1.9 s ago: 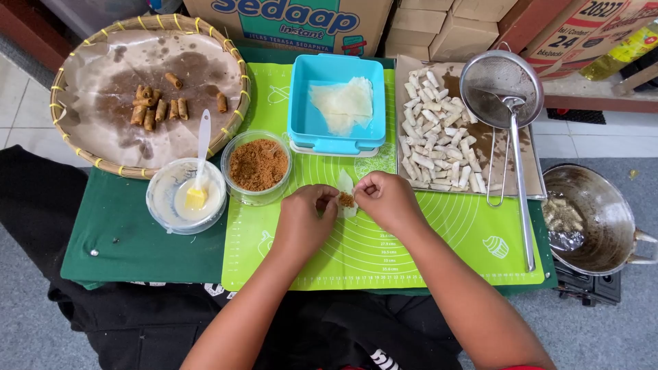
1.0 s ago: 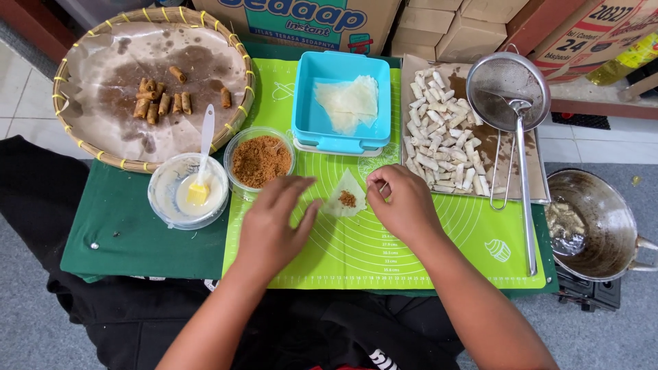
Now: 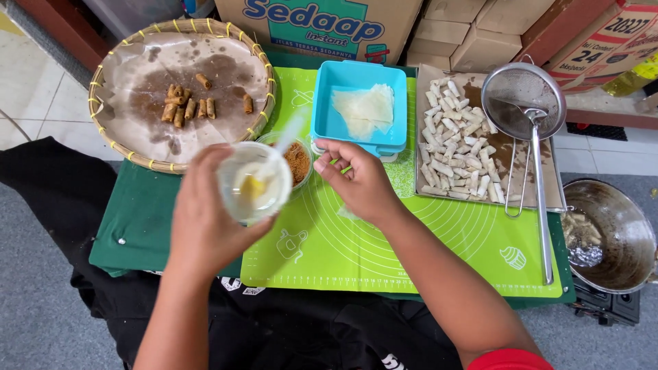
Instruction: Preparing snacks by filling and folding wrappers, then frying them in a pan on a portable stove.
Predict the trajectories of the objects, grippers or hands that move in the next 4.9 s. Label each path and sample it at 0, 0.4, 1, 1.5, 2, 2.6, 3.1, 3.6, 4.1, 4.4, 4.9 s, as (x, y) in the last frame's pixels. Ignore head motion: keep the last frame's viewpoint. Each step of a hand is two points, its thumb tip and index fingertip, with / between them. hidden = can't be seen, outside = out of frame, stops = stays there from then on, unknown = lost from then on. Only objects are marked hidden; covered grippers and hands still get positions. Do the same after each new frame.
clear cup of white paste: (253, 182) (333, 184) (331, 178) (319, 179) (200, 186) (215, 188) stops
pastry brush with yellow head: (273, 156) (363, 150) (417, 133) (399, 152) (414, 144) (409, 149) (408, 149) (417, 153) (416, 168) (411, 170) (406, 169)
left hand: (270, 214)/(228, 153) (340, 215)/(324, 148) (340, 210)/(325, 145) (329, 209)/(308, 145) (220, 212)/(171, 154) (241, 217)/(176, 144) (246, 213)/(172, 133) (255, 218)/(199, 138) (344, 204)/(347, 191) stops
right hand: (319, 167)/(316, 142) (371, 130)/(356, 134) (427, 115)/(411, 120) (420, 145)/(405, 142) (437, 132)/(421, 130) (432, 136)/(417, 135) (429, 136)/(413, 135) (432, 143)/(420, 141) (429, 159)/(416, 160) (421, 162)/(409, 163) (420, 162)/(408, 164)

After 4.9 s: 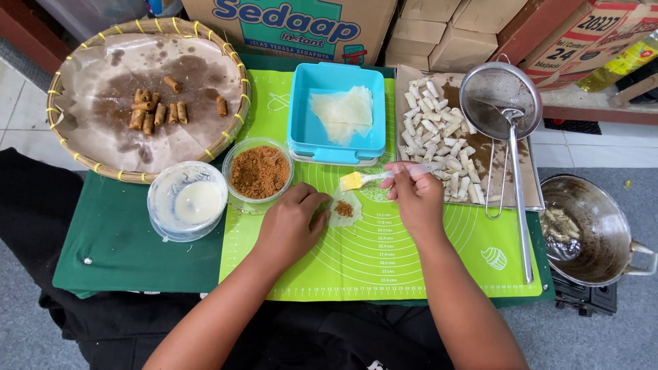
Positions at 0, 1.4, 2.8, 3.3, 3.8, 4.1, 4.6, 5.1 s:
pastry brush with yellow head: (386, 175) (405, 167) (192, 163) stops
blue square container of wrappers: (337, 111) (337, 111) (337, 111) (338, 113) (346, 113) (357, 112) stops
left hand: (323, 212)/(325, 200) (321, 211)/(323, 202) (232, 226)/(168, 163) (311, 170)/(307, 118) (320, 165)/(317, 116) (323, 163)/(326, 115) (274, 156)/(270, 112) (238, 232)/(249, 216)
right hand: (399, 167)/(387, 169) (430, 157)/(415, 155) (303, 149)/(293, 136) (357, 170)/(347, 142) (361, 167)/(359, 141) (372, 166)/(371, 136) (360, 165)/(364, 140) (289, 208)/(280, 207)

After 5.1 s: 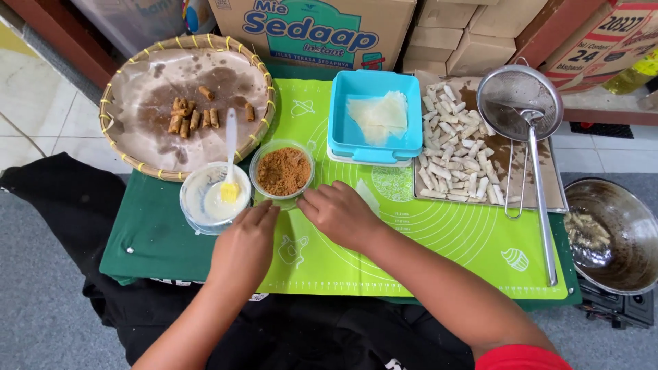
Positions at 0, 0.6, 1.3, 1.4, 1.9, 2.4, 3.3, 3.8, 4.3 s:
clear cup of brown filling: (282, 172) (283, 162) (285, 156) (287, 154) (289, 144) (284, 135) (284, 135) (287, 128) (289, 123)
left hand: (263, 224)/(274, 210) (293, 218)/(291, 203) (296, 219)/(285, 201) (296, 215)/(286, 198) (301, 209)/(286, 188) (302, 224)/(285, 199) (303, 224)/(286, 198) (312, 209)/(289, 183) (321, 204)/(297, 173)
right hand: (311, 203)/(302, 202) (314, 191)/(309, 194) (322, 186)/(316, 191) (324, 183)/(317, 188) (319, 176)/(317, 183) (311, 179)/(308, 182) (314, 170)/(312, 178) (306, 147)/(308, 157) (307, 141)/(306, 150)

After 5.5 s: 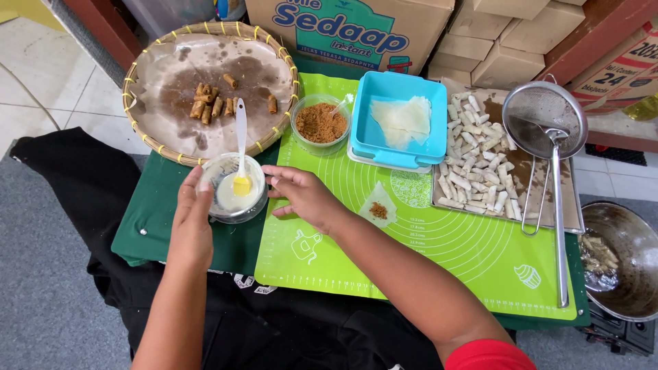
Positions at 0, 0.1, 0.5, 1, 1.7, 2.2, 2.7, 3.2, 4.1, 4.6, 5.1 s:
clear cup of white paste: (233, 186) (236, 186) (252, 185) (282, 178) (279, 178) (278, 185) (279, 167) (284, 162) (284, 162) (283, 168) (289, 163)
pastry brush with yellow head: (242, 147) (242, 147) (242, 147) (242, 147) (242, 147) (242, 147) (242, 147) (242, 147) (242, 147) (268, 133) (344, 126)
left hand: (206, 188)/(199, 167) (214, 195)/(202, 171) (235, 199)/(220, 170) (271, 193)/(241, 163) (255, 184)/(232, 164) (288, 218)/(239, 162) (282, 196)/(233, 152) (272, 197)/(241, 162) (253, 155)/(234, 142) (249, 164)/(250, 158) (251, 164)/(254, 154)
right hand: (273, 181)/(264, 167) (275, 182)/(266, 167) (287, 183)/(282, 165) (313, 174)/(310, 158) (315, 175)/(313, 154) (318, 178)/(314, 163) (318, 176)/(313, 159) (347, 176)/(335, 170) (295, 121)/(287, 119) (256, 115)/(258, 120) (358, 97)/(352, 107)

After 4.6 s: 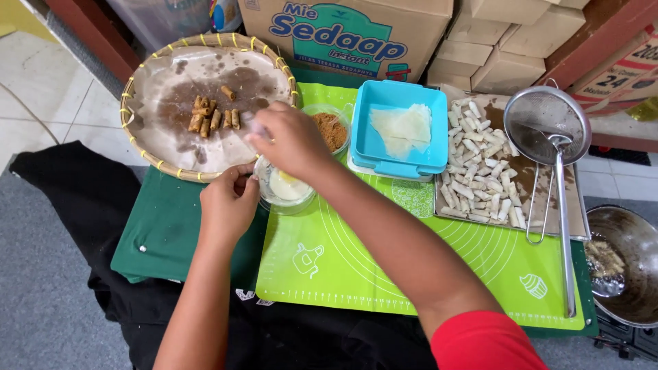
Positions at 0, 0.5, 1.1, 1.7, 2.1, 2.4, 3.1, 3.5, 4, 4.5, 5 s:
small wrapper with brown filling: (381, 224) (381, 224) (381, 224) (381, 224) (381, 224) (381, 224) (386, 220) (390, 218) stops
pastry brush with yellow head: (269, 152) (347, 147) (435, 161) (437, 171) (378, 157) (315, 165) stops
left hand: (250, 179)/(251, 172) (252, 180)/(255, 169) (245, 180)/(242, 170) (352, 206)/(351, 195) (264, 180)/(259, 156) (313, 213)/(306, 209) (373, 230)/(359, 225) (374, 222)/(370, 222) (378, 222)/(380, 217) (381, 218)/(384, 212) (376, 219)/(381, 204)
right hand: (256, 131)/(258, 135) (359, 112)/(354, 122) (466, 131)/(450, 136) (465, 151)/(451, 157) (413, 141)/(402, 141) (345, 159)/(342, 140) (398, 223)/(401, 221) (400, 220)/(403, 219) (401, 220)/(397, 217) (395, 221)/(390, 215) (393, 225)/(389, 219)

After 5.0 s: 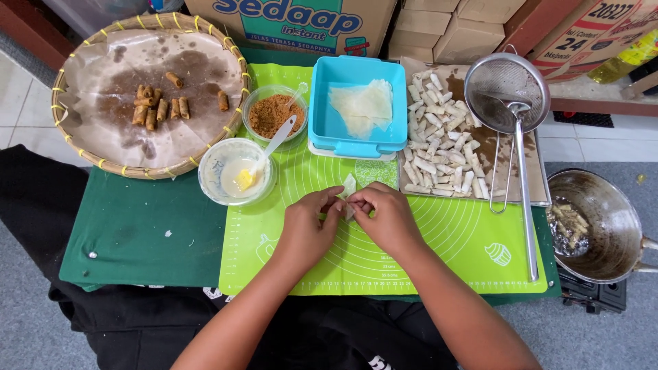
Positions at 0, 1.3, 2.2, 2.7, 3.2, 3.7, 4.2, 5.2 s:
left hand: (334, 204)/(340, 188) (342, 217)/(354, 200) (349, 209)/(349, 206) (348, 207)/(347, 207) (347, 210)/(342, 208) stops
right hand: (355, 208)/(351, 202) (362, 211)/(363, 210) (363, 204)/(364, 206) (362, 208)/(363, 208) (361, 207)/(365, 208) (363, 207)/(366, 209) (362, 206)/(363, 204) (355, 207)/(360, 207)

